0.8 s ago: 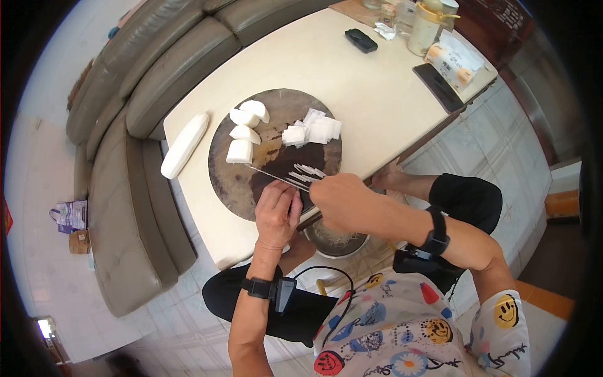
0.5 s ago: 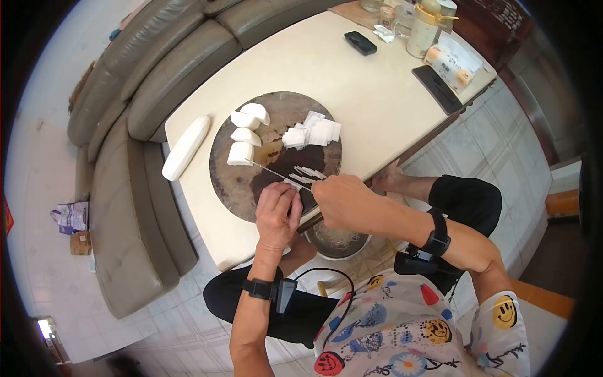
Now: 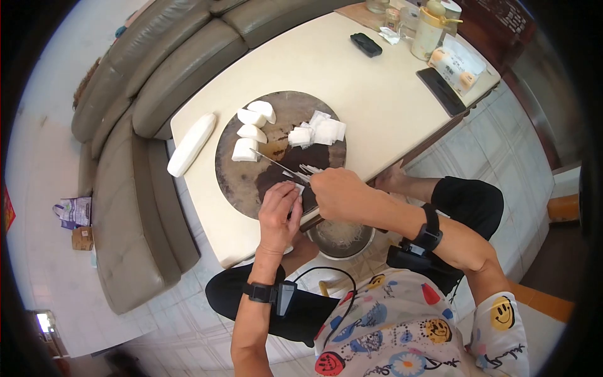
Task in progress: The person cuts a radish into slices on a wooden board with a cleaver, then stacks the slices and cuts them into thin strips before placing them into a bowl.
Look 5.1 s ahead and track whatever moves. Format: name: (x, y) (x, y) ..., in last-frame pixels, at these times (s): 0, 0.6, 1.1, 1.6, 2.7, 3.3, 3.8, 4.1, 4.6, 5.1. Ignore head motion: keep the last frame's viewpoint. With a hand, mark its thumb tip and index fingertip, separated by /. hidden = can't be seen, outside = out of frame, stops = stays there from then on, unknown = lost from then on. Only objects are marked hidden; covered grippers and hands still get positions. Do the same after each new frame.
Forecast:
steel cleaver with black handle: (289, 171) (293, 183) (294, 186) (293, 178) (284, 182) (284, 184) (285, 177) (294, 174) (292, 160) (289, 185)
right hand: (324, 202)/(324, 198) (333, 209)/(330, 203) (334, 211)/(332, 205) (331, 206)/(330, 201) (321, 206)/(321, 201) (323, 211)/(321, 204) (318, 197)/(324, 194) (315, 189)/(327, 194) (319, 180)/(326, 180) (322, 204)/(327, 200)

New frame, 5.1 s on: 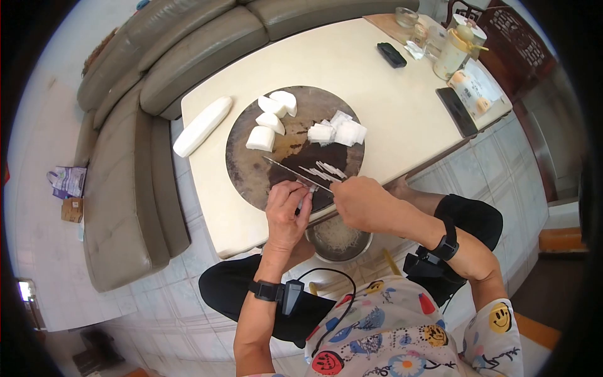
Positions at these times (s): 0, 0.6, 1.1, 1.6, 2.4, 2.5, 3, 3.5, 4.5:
right hand: (338, 203)/(343, 200) (338, 211)/(337, 205) (337, 209)/(338, 204) (341, 218)/(341, 212) (332, 212)/(332, 207) (328, 208)/(329, 203) (331, 213)/(333, 209) (341, 214)/(344, 211) (337, 216)/(337, 211)

